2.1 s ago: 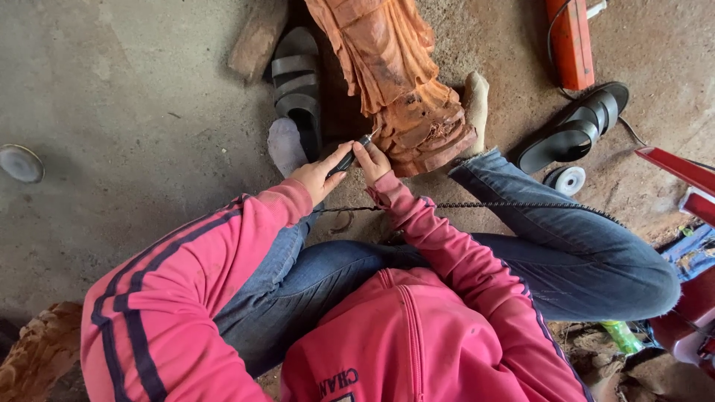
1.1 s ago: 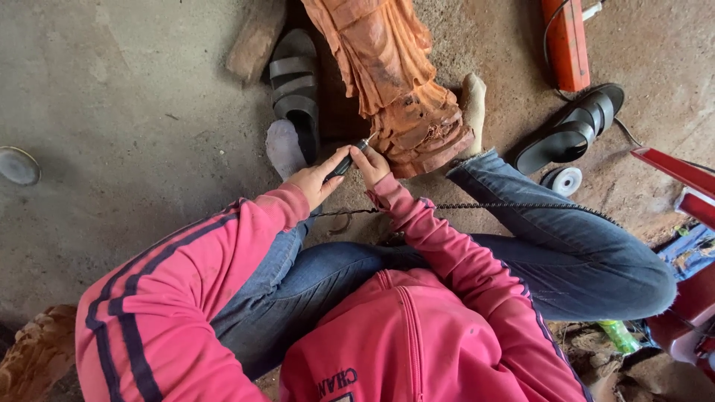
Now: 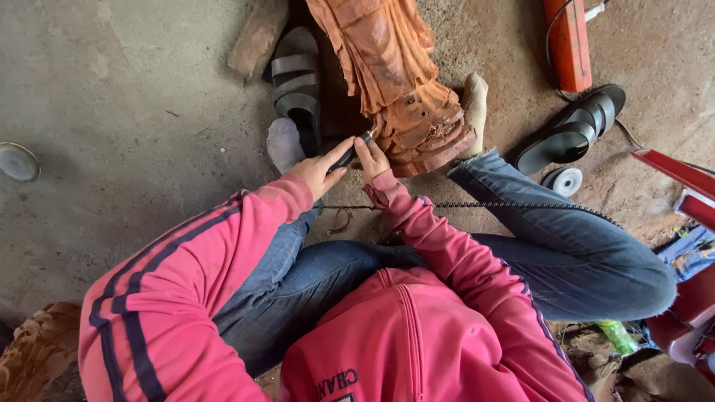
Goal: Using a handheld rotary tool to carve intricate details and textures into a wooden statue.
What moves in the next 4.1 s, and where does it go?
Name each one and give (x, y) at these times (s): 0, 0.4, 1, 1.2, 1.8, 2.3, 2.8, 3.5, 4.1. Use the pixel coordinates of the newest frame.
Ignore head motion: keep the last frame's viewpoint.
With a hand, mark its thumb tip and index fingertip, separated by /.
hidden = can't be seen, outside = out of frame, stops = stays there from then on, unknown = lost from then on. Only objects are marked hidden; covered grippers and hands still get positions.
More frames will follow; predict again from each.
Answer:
black handheld rotary tool: (350, 154) (347, 153) (358, 144) (357, 146) (357, 153) (356, 146) (359, 146) (359, 142) (368, 141)
left hand: (344, 171)/(352, 140) (342, 172)/(349, 140) (352, 163)/(359, 131) (351, 165)/(359, 133) (349, 170)/(364, 139) (348, 165)/(360, 134) (353, 165)/(362, 133) (352, 162)/(359, 128) (361, 161)/(370, 126)
right hand: (359, 140)/(353, 142) (354, 139)/(350, 141) (364, 132)/(361, 124) (363, 134)/(360, 129) (374, 136)/(363, 140) (364, 127)/(357, 136) (364, 126)/(357, 123) (363, 121)/(357, 119) (371, 119)/(365, 114)

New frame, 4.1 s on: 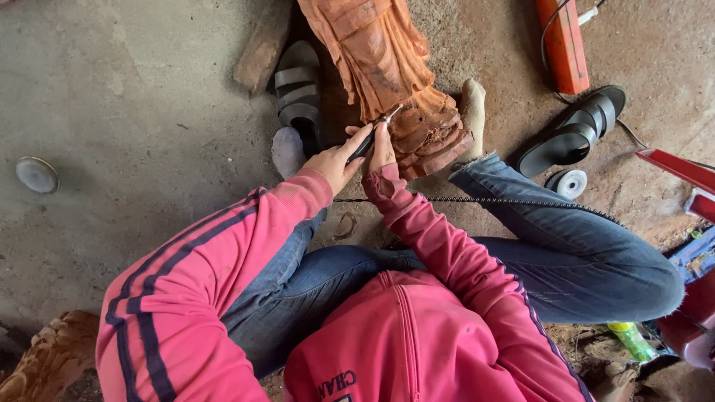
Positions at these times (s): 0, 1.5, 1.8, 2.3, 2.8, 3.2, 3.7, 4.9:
black handheld rotary tool: (366, 141) (354, 153) (350, 150) (352, 155) (350, 152) (367, 141) stops
left hand: (362, 161)/(369, 126) (346, 172)/(355, 140) (343, 171)/(352, 138) (342, 174)/(354, 142) (344, 171)/(353, 139) (358, 159)/(373, 129) (363, 157)/(375, 124) (364, 163)/(371, 127)
right hand: (367, 119)/(363, 115) (363, 138)/(360, 133) (359, 135)/(353, 137) (369, 138)/(358, 142) (361, 135)/(352, 143) (378, 125)/(366, 131) (379, 122)/(368, 123) (367, 118)/(359, 115)

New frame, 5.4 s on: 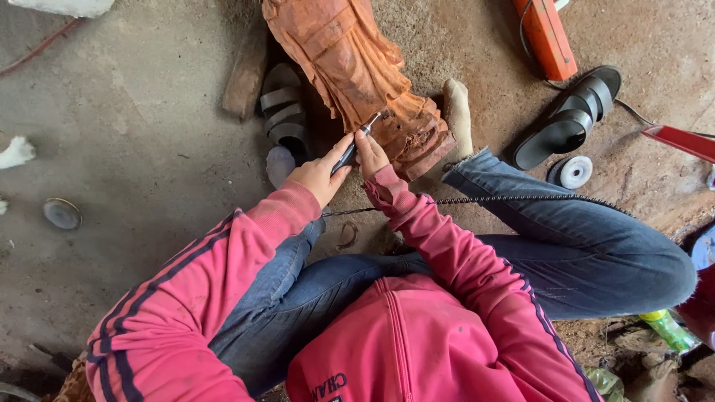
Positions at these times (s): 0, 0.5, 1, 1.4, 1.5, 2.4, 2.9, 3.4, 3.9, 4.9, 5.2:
black handheld rotary tool: (350, 151) (347, 153) (356, 145) (344, 154) (344, 155) (361, 146) (365, 145) (360, 149) (356, 152) (351, 154) (349, 153)
left hand: (347, 169)/(350, 134) (345, 170)/(347, 137) (353, 163)/(357, 129) (343, 172)/(345, 138) (343, 173)/(344, 139) (360, 165)/(365, 131) (364, 165)/(366, 130) (361, 168)/(362, 132) (356, 171)/(358, 136) (353, 174)/(354, 139) (349, 175)/(351, 139)
right hand: (360, 133)/(355, 132) (356, 134)/(351, 135) (358, 119)/(348, 123) (348, 137)/(345, 140) (349, 138)/(344, 141) (366, 123)/(356, 125) (370, 125)/(359, 129) (365, 128)/(355, 132) (360, 130)/(351, 128) (358, 138)/(351, 133) (356, 136)/(349, 133)

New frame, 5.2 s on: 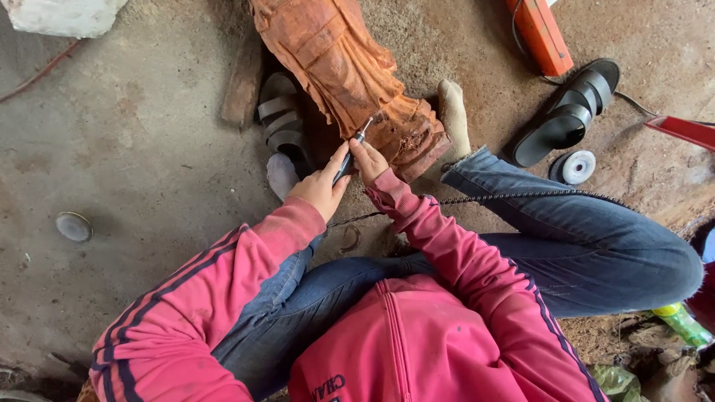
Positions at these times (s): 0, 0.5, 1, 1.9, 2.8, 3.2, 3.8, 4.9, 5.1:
black handheld rotary tool: (347, 159) (356, 154) (349, 162) (353, 156) (334, 159) (327, 168) (339, 172) stops
left hand: (346, 179)/(347, 144) (354, 175)/(356, 140) (349, 182)/(349, 147) (351, 176)/(352, 142) (335, 184)/(328, 149) (324, 195)/(324, 155) (333, 189)/(343, 158) stops
right hand: (355, 142)/(349, 140) (359, 137)/(353, 134) (352, 147)/(347, 147) (356, 142)/(351, 140) (386, 160)/(410, 128) (389, 165)/(415, 137) (347, 146)/(341, 165) (350, 143)/(340, 159) (348, 142)/(339, 154)

